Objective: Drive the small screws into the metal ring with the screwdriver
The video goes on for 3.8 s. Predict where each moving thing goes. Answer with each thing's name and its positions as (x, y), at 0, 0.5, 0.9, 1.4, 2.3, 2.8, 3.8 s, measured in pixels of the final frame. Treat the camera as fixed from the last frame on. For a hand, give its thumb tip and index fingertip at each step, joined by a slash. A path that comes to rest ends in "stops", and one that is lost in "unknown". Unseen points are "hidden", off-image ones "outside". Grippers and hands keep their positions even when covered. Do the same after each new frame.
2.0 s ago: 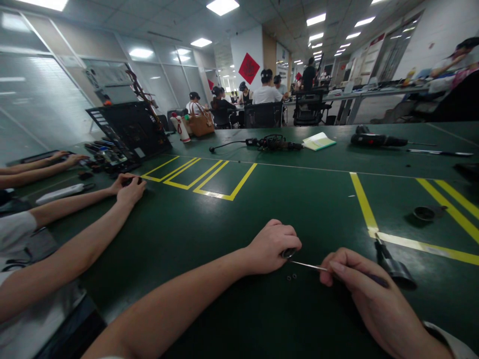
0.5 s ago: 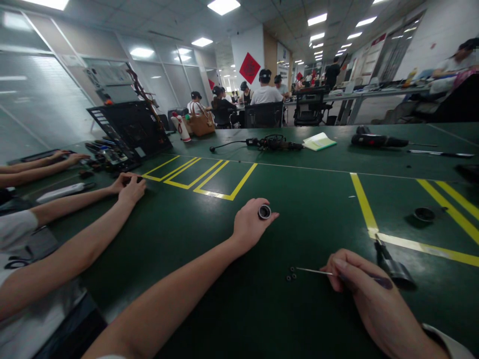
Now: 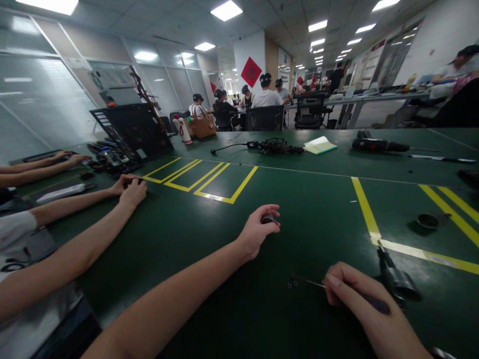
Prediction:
metal ring housing: (269, 220) (284, 227) (286, 230) (287, 230) (293, 238) (290, 241) (286, 234)
purple-handled screwdriver: (341, 292) (337, 296) (345, 290) (338, 288) (331, 281) (324, 283) (355, 300)
tiny dark round gear: (293, 276) (298, 259) (298, 259) (296, 261) hidden hidden hidden
left hand: (278, 231)/(279, 210) (283, 243)/(289, 217) (285, 243)/(291, 221) (288, 243)/(292, 221) (294, 249)/(300, 228) (295, 245)/(298, 233) (291, 239)/(293, 226)
right hand: (326, 273)/(332, 304) (324, 290)/(324, 307) (330, 279)/(328, 297) (324, 279)/(328, 301) (320, 283)/(315, 282) (315, 286)/(309, 289) (335, 273)/(345, 315)

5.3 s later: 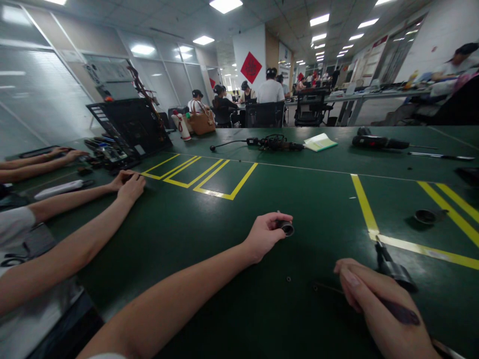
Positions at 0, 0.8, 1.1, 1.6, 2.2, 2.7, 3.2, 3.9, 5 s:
metal ring housing: (287, 228) (287, 229) (289, 232) (292, 235) (293, 237) (293, 237) (292, 234) (293, 238) (287, 229)
purple-handled screwdriver: (364, 301) (351, 308) (333, 282) (328, 278) (334, 275) (334, 265) (332, 271) (326, 283) (342, 284)
tiny dark round gear: (315, 287) (302, 273) hidden hidden hidden hidden hidden hidden hidden
left hand: (288, 237)/(294, 219) (288, 236)/(294, 219) (294, 240)/(298, 222) (297, 243)/(301, 226) (294, 244)/(302, 226) (292, 244)/(302, 227) (297, 242)/(301, 224) (297, 240)/(302, 229) (287, 236)/(293, 219)
right hand: (340, 268)/(353, 310) (330, 287)/(335, 311) (319, 283)/(316, 287) (317, 280)/(312, 281) (319, 272)/(320, 283) (320, 259)/(319, 273) (320, 274)/(316, 277) (316, 282)/(307, 280) (325, 259)/(333, 294)

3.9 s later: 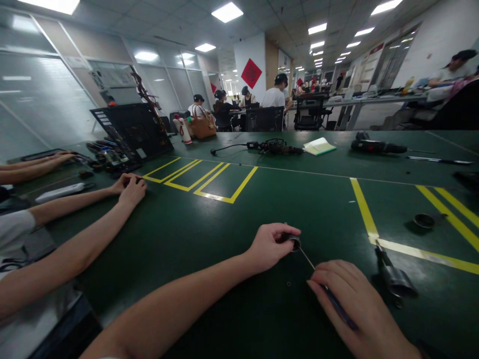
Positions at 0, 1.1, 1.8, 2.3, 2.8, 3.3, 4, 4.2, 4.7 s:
metal ring housing: (293, 242) (288, 233) (293, 234) (292, 236) (292, 236) (292, 235) (294, 240) (295, 243) (295, 244)
purple-handled screwdriver: (326, 288) (343, 289) (341, 297) (330, 294) (332, 291) (344, 299) (329, 295) stops
tiny dark round gear: (289, 283) (295, 284) (286, 268) (286, 269) (287, 264) (301, 284) hidden hidden hidden
left hand: (297, 244)/(302, 233) (288, 240)/(294, 223) (293, 240)/(293, 224) (293, 242)/(293, 226) (293, 243)/(293, 226) (293, 241)/(294, 225) (295, 242)/(299, 227) (296, 244)/(302, 230) (300, 246)/(303, 235)
right hand: (316, 287)/(307, 285) (325, 263)/(333, 300) (325, 287)/(321, 302) (314, 283)/(319, 310) (318, 275)/(323, 303) (317, 279)/(327, 310) (320, 298)/(309, 297) (319, 294)/(309, 295) (319, 291)/(312, 297)

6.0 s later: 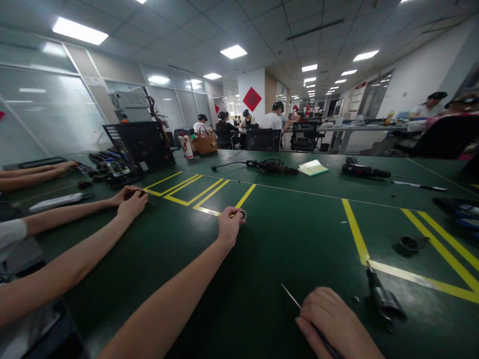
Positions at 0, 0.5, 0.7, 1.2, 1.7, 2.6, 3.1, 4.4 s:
metal ring housing: (241, 214) (272, 238) (279, 247) (281, 251) (281, 251) (289, 262) (291, 262) (284, 265)
purple-handled screwdriver: (314, 325) (314, 326) (310, 326) (310, 327) (311, 329) (324, 309) (329, 301) (325, 299)
left hand: (244, 212)/(243, 211) (274, 235)/(277, 230) (281, 245)/(286, 238) (283, 247)/(289, 240) (285, 250)/(287, 238) (292, 264)/(296, 250) (299, 275)/(295, 257) (299, 273)/(289, 270)
right hand: (303, 317)/(300, 333) (303, 319)/(302, 337) (305, 326)/(306, 347) (306, 330)/(306, 345) (306, 329)/(304, 345) (316, 309)/(309, 311) (316, 301)/(315, 306) (312, 297)/(307, 304)

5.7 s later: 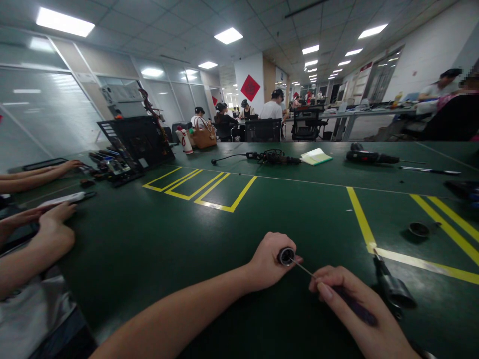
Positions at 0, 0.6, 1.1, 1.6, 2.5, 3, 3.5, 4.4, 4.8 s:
purple-handled screwdriver: (333, 290) (333, 295) (334, 294) (333, 294) (333, 288) (335, 278) (338, 280) (346, 294) (335, 294)
left hand: (303, 263)/(291, 261) (305, 264)/(292, 261) (303, 263)/(291, 261) (303, 263)/(292, 261) (304, 265)/(293, 262) (305, 270)/(294, 264) (306, 273)/(295, 266) (299, 267)/(295, 264) (303, 271)/(295, 265)
right hand: (319, 287)/(315, 297) (318, 292)/(314, 298) (320, 291)/(316, 298) (318, 292)/(314, 300) (318, 281)/(315, 296) (328, 265)/(320, 278) (329, 268)/(320, 281) (334, 277)/(328, 297) (322, 282)/(314, 295)

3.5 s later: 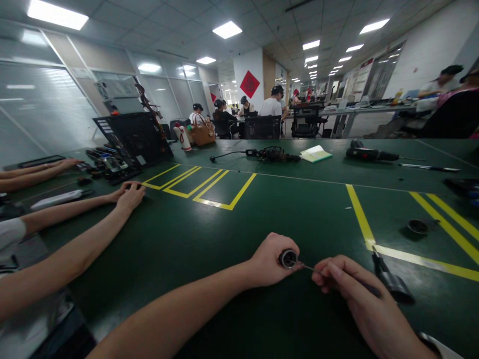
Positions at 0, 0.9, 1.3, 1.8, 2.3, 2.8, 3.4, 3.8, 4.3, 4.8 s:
purple-handled screwdriver: (337, 277) (345, 291) (334, 291) (339, 297) (341, 283) (339, 278) (335, 278) (339, 277) (338, 277) (334, 284)
left hand: (305, 270)/(294, 263) (298, 264)/(294, 261) (302, 268)/(294, 262) (303, 277)/(297, 268) (304, 274)/(297, 266) (306, 275)/(297, 267) (302, 271)/(295, 265) (300, 264)/(293, 261) (291, 258)/(292, 258) (286, 261)/(294, 264)
right hand: (328, 265)/(319, 278) (333, 274)/(327, 293) (322, 279)/(313, 292) (323, 284)/(318, 297) (330, 267)/(321, 285) (326, 258)/(321, 275) (324, 263)/(317, 281) (331, 260)/(327, 280) (329, 261)/(323, 280) (316, 268)/(312, 285)

